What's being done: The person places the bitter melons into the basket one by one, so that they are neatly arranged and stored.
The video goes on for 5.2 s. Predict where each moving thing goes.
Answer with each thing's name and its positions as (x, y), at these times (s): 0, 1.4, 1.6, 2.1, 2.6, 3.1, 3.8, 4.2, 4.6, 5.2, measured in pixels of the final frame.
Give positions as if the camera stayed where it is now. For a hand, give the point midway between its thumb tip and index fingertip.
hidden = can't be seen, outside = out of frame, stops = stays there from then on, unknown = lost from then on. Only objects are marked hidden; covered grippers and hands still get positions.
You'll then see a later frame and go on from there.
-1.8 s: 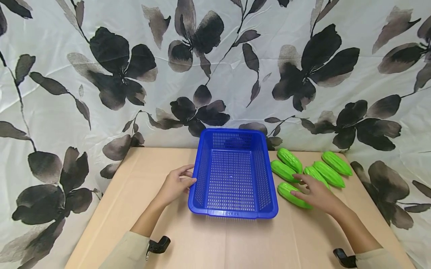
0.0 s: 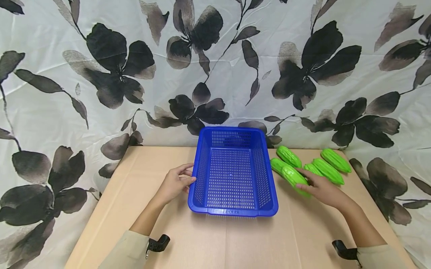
green bitter melon: (296, 180) (257, 158) (250, 156) (236, 167) (228, 182) (223, 192) (222, 199) (221, 202) stops
right hand: (296, 177) (256, 157) (248, 157) (232, 168) (223, 184) (219, 196) (219, 204) (218, 205) (218, 207) (216, 202)

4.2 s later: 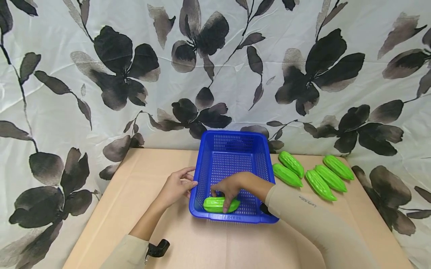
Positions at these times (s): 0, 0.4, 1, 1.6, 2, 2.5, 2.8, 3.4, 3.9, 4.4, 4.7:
right hand: (218, 208) (218, 211) (216, 205) (226, 180) (250, 164) (280, 159) (283, 167) (282, 172) stops

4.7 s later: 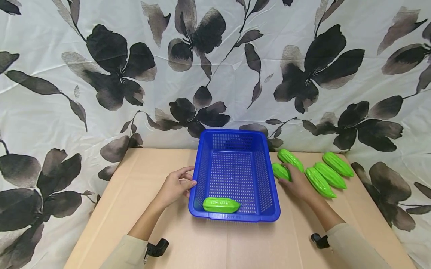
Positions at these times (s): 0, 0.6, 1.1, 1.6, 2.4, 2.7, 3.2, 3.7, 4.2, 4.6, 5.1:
green bitter melon: (283, 173) (287, 166) (285, 151) (263, 145) (232, 163) (226, 175) (221, 185) (222, 188) stops
right hand: (281, 171) (287, 165) (285, 149) (263, 143) (231, 162) (225, 174) (220, 185) (218, 189) (217, 192) stops

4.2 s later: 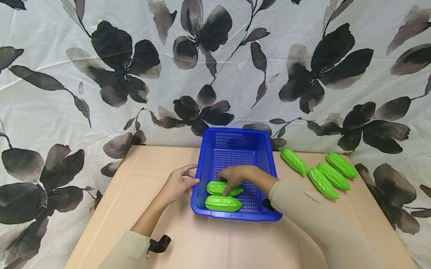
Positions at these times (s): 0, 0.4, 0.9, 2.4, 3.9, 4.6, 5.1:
right hand: (220, 191) (219, 191) (219, 191) (250, 154) (290, 155) stops

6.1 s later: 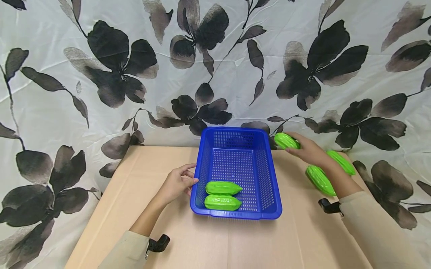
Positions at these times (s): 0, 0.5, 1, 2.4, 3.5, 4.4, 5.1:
green bitter melon: (288, 142) (270, 140) (253, 142) (228, 165) (227, 176) stops
right hand: (285, 140) (267, 138) (250, 142) (222, 166) (221, 176) (221, 174) (219, 178)

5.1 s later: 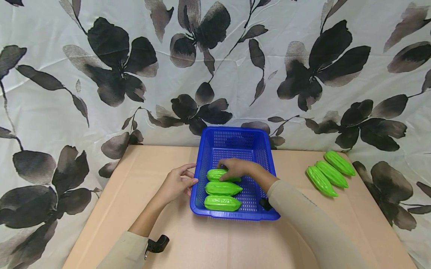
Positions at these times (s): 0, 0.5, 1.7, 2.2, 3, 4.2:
right hand: (217, 176) (218, 169) (273, 141) (305, 150) (318, 170) (318, 177)

